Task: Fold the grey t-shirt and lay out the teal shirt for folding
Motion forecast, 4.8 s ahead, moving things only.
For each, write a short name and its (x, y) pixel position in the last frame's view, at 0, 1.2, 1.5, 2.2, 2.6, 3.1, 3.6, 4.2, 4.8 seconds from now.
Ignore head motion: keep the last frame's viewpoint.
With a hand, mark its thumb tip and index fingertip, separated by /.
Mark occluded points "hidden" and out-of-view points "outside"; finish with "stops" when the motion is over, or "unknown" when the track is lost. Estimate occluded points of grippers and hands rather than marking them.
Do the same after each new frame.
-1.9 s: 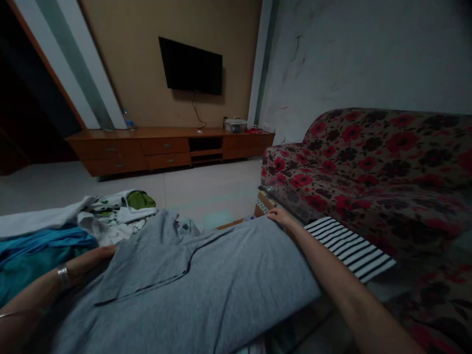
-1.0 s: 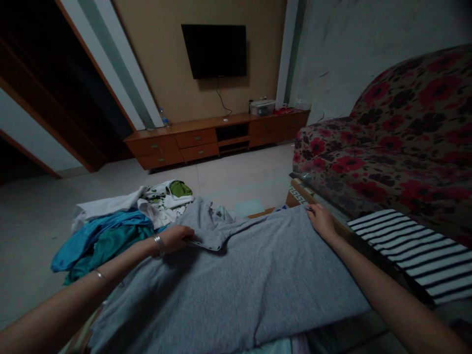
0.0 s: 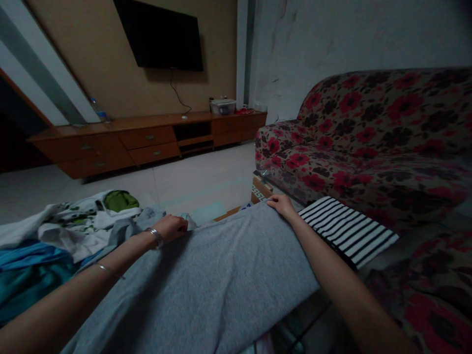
grey t-shirt: (195, 280) (187, 278) (186, 278) (171, 282) (171, 282) (169, 325) outside stops
left hand: (182, 233)/(184, 234) (179, 233)/(180, 234) (191, 232)/(197, 224) (217, 302)/(221, 270) outside/(191, 310) outside unknown
right hand: (267, 202)/(267, 202) (260, 196)/(261, 196) (256, 193)/(257, 192) (254, 263)/(250, 244) (322, 262)/(316, 248) (330, 270)/(331, 255) (314, 329)/(303, 303) outside (360, 338)/(343, 306)

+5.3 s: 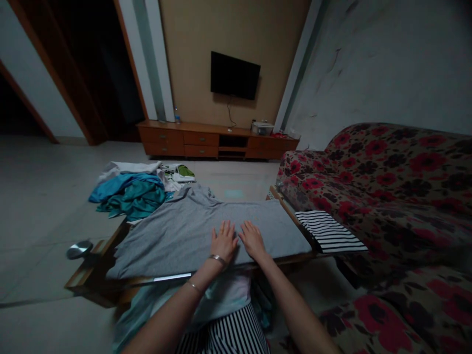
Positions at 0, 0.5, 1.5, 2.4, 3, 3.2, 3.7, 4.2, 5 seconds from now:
grey t-shirt: (214, 236) (214, 236) (178, 246) (170, 252) (165, 240) (166, 241) (168, 240) (154, 226) (183, 240)
left hand: (234, 238)/(233, 226) (175, 240)/(169, 230) (118, 259)/(120, 253) (112, 265)/(111, 265) (112, 261)/(106, 270) (110, 261)/(105, 270) (108, 262)/(108, 268) (109, 261)/(108, 269) (113, 261)/(112, 266)
right hand: (242, 232)/(243, 223) (281, 236)/(282, 228) (286, 241)/(284, 232) (267, 231)/(267, 230) (178, 199)/(181, 199) (185, 195)/(186, 197) (193, 182)/(194, 183) unknown

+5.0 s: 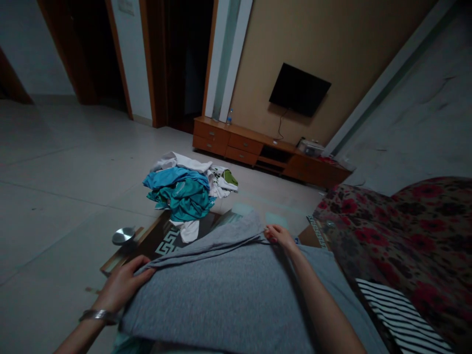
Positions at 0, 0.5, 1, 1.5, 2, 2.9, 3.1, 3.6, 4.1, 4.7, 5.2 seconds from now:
grey t-shirt: (247, 293) (248, 291) (244, 278) (245, 279) (246, 283) (251, 277) (255, 273) (265, 273) (261, 276) (260, 277) (270, 276)
left hand: (156, 267)/(151, 268) (156, 267)/(152, 269) (155, 265)/(151, 269) (157, 265)/(153, 268) (158, 264)/(152, 266) (155, 255)/(153, 242) (213, 239)/(215, 231) (242, 242)/(246, 232) stops
right hand: (266, 229)/(266, 230) (262, 216)/(264, 218) (233, 192)/(232, 190) (244, 211)/(242, 210) (252, 219)/(248, 215) (253, 201)/(249, 199) (262, 219)/(255, 214) (246, 217)/(245, 214) (263, 214)/(257, 214) (261, 218)/(257, 214) (259, 218)/(250, 211)

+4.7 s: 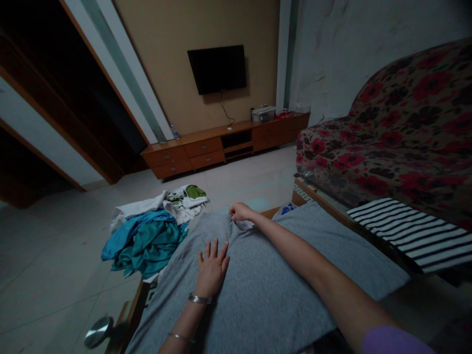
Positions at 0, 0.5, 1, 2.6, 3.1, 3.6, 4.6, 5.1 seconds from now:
grey t-shirt: (260, 277) (260, 278) (261, 278) (263, 272) (255, 276) (256, 282) (260, 295) (259, 299)
left hand: (226, 257)/(228, 243) (227, 257)/(228, 243) (227, 257)/(227, 243) (202, 227)/(197, 222) (186, 253)/(182, 249) unknown
right hand: (234, 220)/(230, 217) (223, 227)/(213, 225) (232, 228)/(235, 229) (233, 226)/(234, 218) (223, 227)/(229, 217) unknown

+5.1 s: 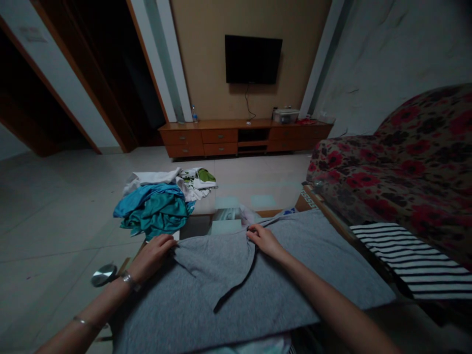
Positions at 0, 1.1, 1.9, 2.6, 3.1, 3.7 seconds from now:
grey t-shirt: (251, 280) (258, 283) (265, 278) (268, 278) (273, 277) (273, 279)
left hand: (168, 250)/(179, 247) (166, 248)/(167, 246) (166, 243)/(170, 237) (172, 246)/(182, 242) (208, 292)/(209, 289) (205, 288)/(207, 292)
right hand: (248, 234)/(248, 230) (245, 239)/(239, 236) stops

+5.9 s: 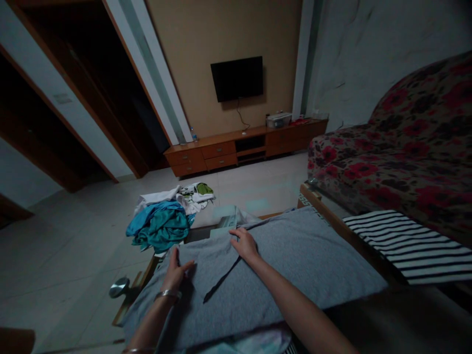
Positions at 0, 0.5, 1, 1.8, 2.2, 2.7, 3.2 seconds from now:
left hand: (193, 257)/(178, 247) (197, 293)/(202, 276) (247, 245)/(245, 237) (242, 250)/(246, 238) (247, 257)/(245, 241) (250, 264)/(243, 245) (212, 253)/(214, 243)
right hand: (233, 239)/(230, 231) (232, 235)/(232, 226) (245, 228)/(242, 227) (273, 225)/(267, 223) (297, 212)/(295, 207) (299, 220)/(298, 214) (338, 249)/(339, 239)

